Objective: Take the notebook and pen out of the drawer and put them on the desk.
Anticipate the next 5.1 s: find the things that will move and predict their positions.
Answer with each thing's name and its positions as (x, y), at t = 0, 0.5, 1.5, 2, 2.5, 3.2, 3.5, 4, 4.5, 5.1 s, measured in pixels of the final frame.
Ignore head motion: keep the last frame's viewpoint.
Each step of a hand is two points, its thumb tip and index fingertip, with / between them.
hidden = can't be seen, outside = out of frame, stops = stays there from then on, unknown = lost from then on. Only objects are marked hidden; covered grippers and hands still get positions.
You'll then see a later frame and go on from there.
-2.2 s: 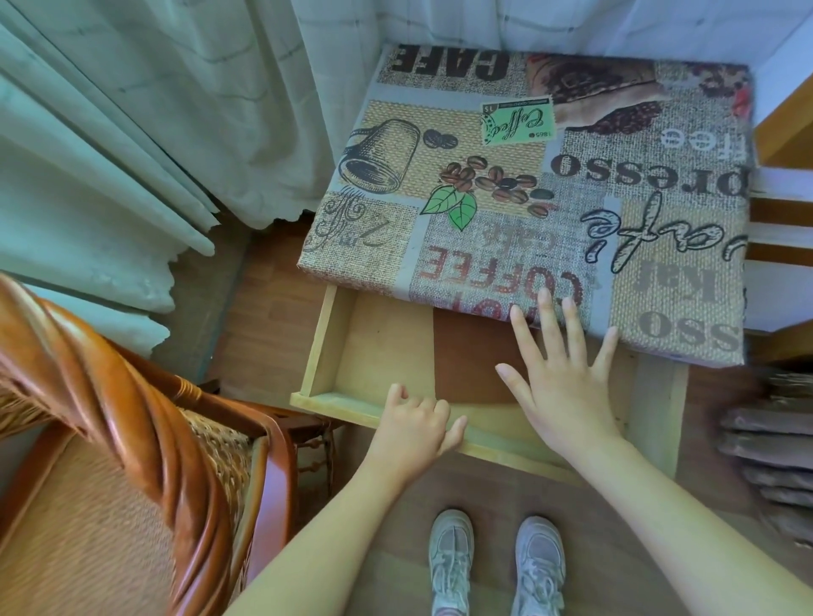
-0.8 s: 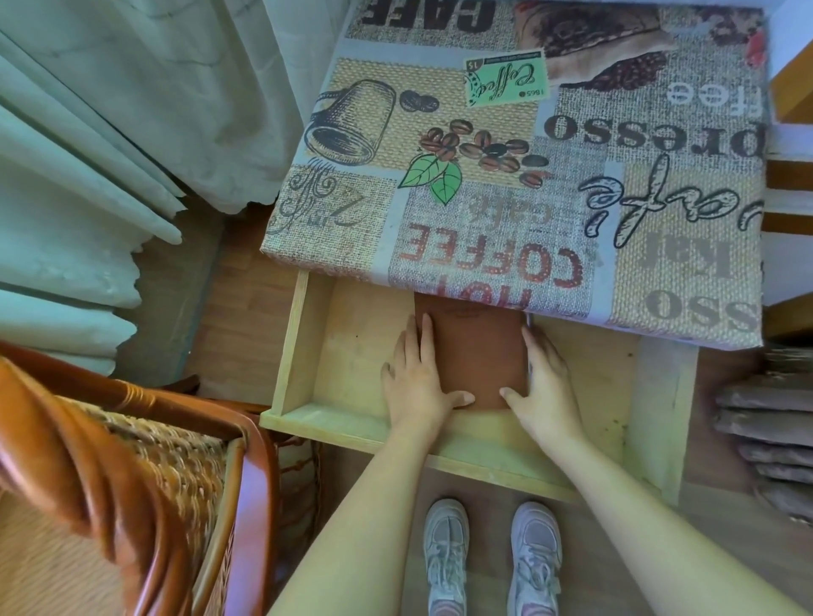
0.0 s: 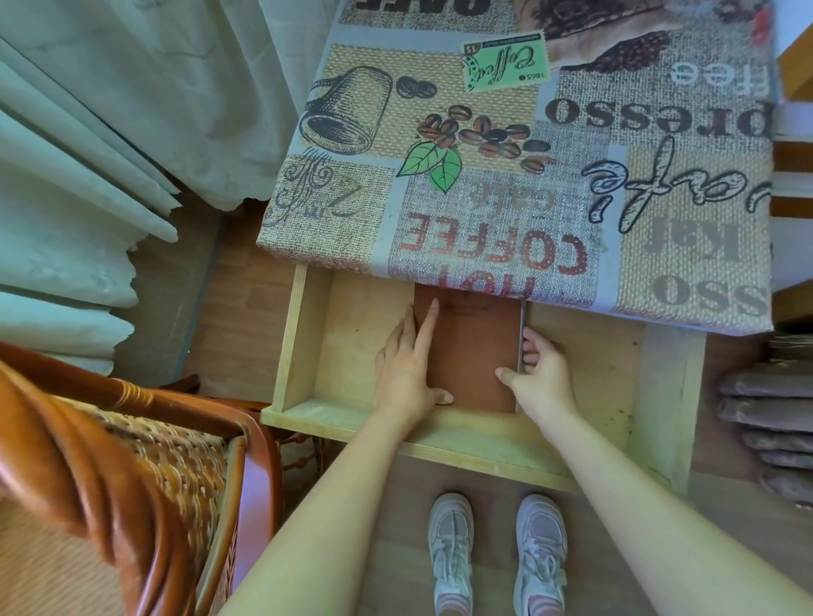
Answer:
brown notebook with deer emblem: (467, 345) (464, 350) (463, 371) (464, 377) (460, 416) (520, 271) (515, 200) (512, 174) (513, 168) (513, 168)
slim white pen: (521, 349) (516, 365) (521, 381) (529, 415) (567, 506) (684, 290) (612, 187) hidden hidden hidden
left hand: (453, 398)/(431, 298) (461, 395)/(427, 298) (465, 396)/(420, 326) (468, 407)/(408, 325) (462, 439)/(370, 351) (505, 281)/(438, 197) (497, 202)/(447, 131) (482, 169)/(445, 117) (462, 243)/(430, 201) (458, 473)/(432, 392)
right hand: (496, 370)/(520, 329) (506, 362)/(515, 339) (504, 375)/(531, 332) (511, 382)/(532, 338) (520, 427)/(535, 373) (595, 283)/(620, 229) (573, 205)/(609, 170) (567, 163)/(597, 142) (477, 266)/(495, 218) (477, 320)/(493, 250)

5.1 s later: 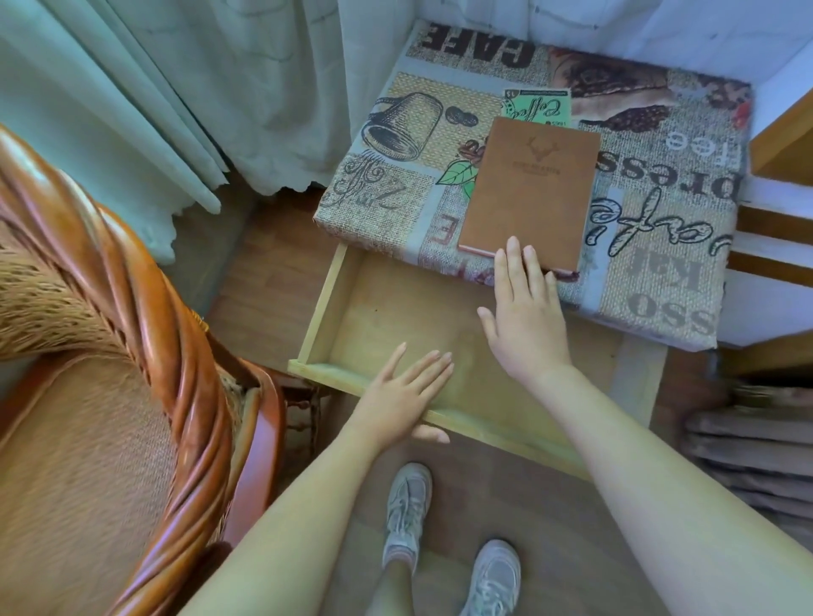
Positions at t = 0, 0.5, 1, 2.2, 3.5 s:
light wooden drawer: (478, 366) (476, 359) (486, 325) hidden hidden
left hand: (449, 435)/(435, 370) (450, 422)/(439, 339) (462, 361)/(457, 256) (488, 287)/(473, 229) (479, 193)/(474, 151)
right hand: (485, 308)/(506, 253) (482, 303)/(507, 254) (494, 306)/(513, 256) (564, 250)/(581, 222) (574, 211)/(587, 203)

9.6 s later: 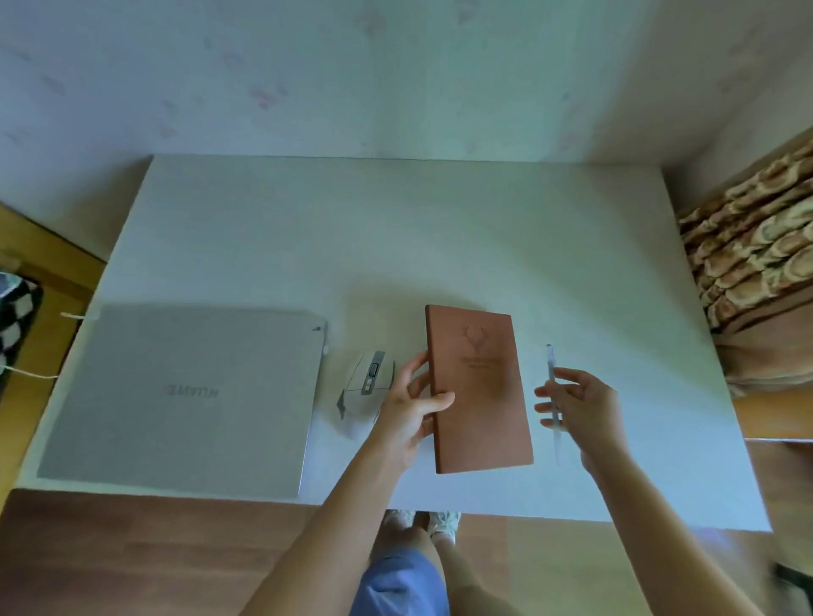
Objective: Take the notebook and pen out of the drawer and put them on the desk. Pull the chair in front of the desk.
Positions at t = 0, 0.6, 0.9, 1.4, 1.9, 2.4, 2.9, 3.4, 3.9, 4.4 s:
slim white pen: (554, 400) (546, 375) (544, 377) (541, 386) stops
left hand: (454, 400)/(434, 353) (441, 396)/(426, 354) (440, 395)/(427, 356) (448, 394)/(424, 353) (471, 384)/(473, 366) (495, 601)/(505, 577) outside unknown
right hand: (550, 386)/(550, 374) (545, 379)/(546, 370) (545, 384)/(546, 372) (541, 391)/(544, 375) (596, 400)/(589, 391) outside outside unknown

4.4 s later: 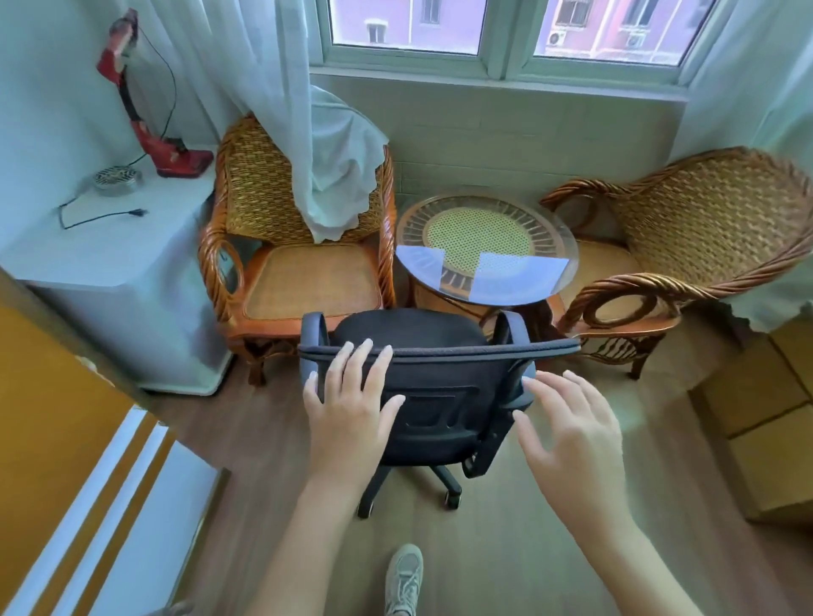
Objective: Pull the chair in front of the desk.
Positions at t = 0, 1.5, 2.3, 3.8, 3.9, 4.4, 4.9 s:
black office chair: (426, 387) (418, 482) outside outside outside hidden hidden
left hand: (398, 398)/(383, 356) (495, 581)/(438, 548) outside unknown
right hand: (522, 418)/(530, 386) (517, 509)/(513, 492) outside unknown

